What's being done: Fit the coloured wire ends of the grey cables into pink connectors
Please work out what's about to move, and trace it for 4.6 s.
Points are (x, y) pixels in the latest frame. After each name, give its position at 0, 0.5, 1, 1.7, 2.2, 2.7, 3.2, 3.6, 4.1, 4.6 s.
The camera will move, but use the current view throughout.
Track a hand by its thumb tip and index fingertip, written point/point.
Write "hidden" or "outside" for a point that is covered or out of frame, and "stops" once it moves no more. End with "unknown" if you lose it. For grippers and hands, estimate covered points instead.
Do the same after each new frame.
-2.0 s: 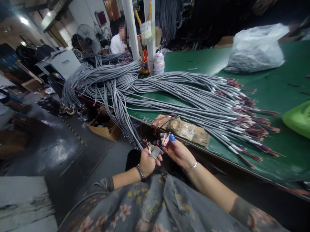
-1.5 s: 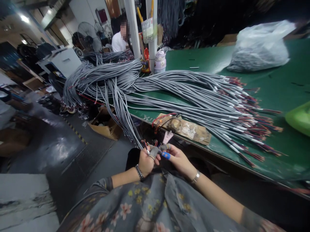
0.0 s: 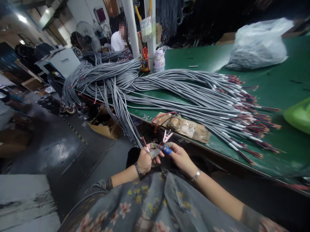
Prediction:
grey cable bunch with coloured wire ends: (151, 150) (151, 156) (148, 152) (152, 150) (147, 150) (148, 146) (147, 147) (147, 149) (159, 158) (159, 158)
left hand: (161, 149)/(160, 149) (165, 160)/(165, 160) (161, 153)/(162, 151) (165, 151)/(165, 150) (159, 154)/(161, 152) (159, 148)/(160, 148) (158, 150)/(160, 150) (159, 152)/(161, 152) (165, 158)/(167, 161) (173, 160)/(168, 160)
right hand: (164, 148)/(165, 150) (168, 145)/(165, 149) (171, 133)/(163, 140) (169, 129)/(163, 135) (169, 132)/(164, 136) (169, 130)/(162, 134) (173, 130)/(164, 136) (178, 136)/(173, 141) (168, 153)/(168, 151) (165, 152)/(168, 152)

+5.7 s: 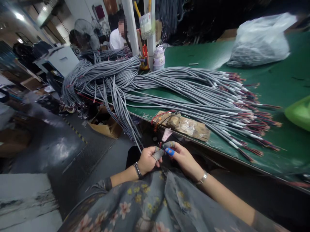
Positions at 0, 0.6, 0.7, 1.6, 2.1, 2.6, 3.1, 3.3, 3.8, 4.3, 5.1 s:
left hand: (165, 151)/(161, 159) (164, 148)/(162, 157) (164, 147)/(162, 155) (164, 149)/(162, 159) (162, 149)/(159, 158) (163, 146)/(160, 150) (164, 146)/(161, 151) (164, 147)/(161, 151) (164, 147)/(161, 153) (163, 145)/(160, 151) (164, 144)/(162, 152)
right hand: (164, 149)/(165, 149) (163, 147)/(165, 149) (163, 147)/(165, 149) (162, 147)/(162, 149) (172, 138)/(167, 145) (169, 131)/(166, 139) (168, 127)/(162, 134) (169, 126)/(162, 134) (169, 128)/(163, 133) (170, 130)/(163, 135) (169, 131)/(165, 133)

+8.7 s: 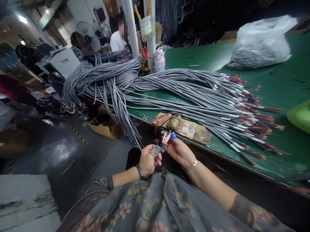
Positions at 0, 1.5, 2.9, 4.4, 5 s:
grey cable bunch with coloured wire ends: (155, 147) (158, 158) (154, 152) stops
left hand: (161, 145)/(159, 151) (170, 160)/(164, 165) (163, 152)/(160, 161) (160, 150)/(159, 157) (161, 152)/(161, 161)
right hand: (169, 132)/(164, 134) (162, 152)/(165, 155) (157, 150)/(160, 151) (161, 148)/(164, 150) (161, 150)/(163, 154)

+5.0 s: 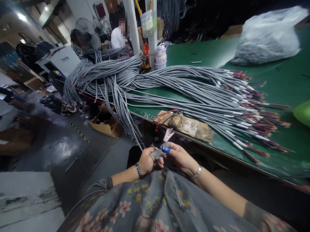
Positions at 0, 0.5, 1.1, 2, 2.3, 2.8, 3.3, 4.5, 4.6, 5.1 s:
left hand: (162, 150)/(162, 158) (165, 151)/(162, 160) (161, 149)/(161, 156) (162, 149)/(160, 158) (164, 150)/(160, 158) (160, 148)/(159, 155) (160, 148)/(159, 155) (161, 150)/(159, 156) (162, 150)/(159, 156) (158, 146)/(157, 153)

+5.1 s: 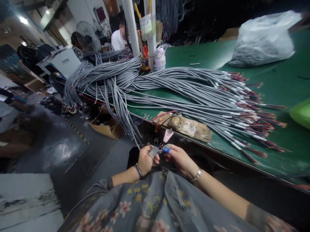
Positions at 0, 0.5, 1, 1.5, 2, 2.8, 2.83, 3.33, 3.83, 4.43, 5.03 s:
grey cable bunch with coloured wire ends: (153, 148) (153, 147) (157, 146) (158, 146) (156, 146) (156, 147) (156, 147) (156, 144) (156, 145) (155, 146) (158, 152)
left hand: (158, 147)/(157, 153) (160, 146)/(159, 153) (164, 147)/(161, 151) (165, 148)/(163, 153) (163, 145)/(162, 151) (164, 147)/(163, 154) (164, 147)/(163, 153) (163, 142)/(162, 149) (163, 143)/(162, 149) (162, 146)/(160, 152) (170, 153)/(164, 161)
right hand: (162, 147)/(166, 152) (171, 131)/(166, 140) (170, 130)/(165, 137) (172, 128)/(164, 136) (170, 130)/(165, 136) (171, 130)/(165, 136) (170, 130)/(165, 136) (170, 129)/(163, 136) (169, 129)/(163, 135) (172, 138)/(165, 144) (162, 150)/(164, 151)

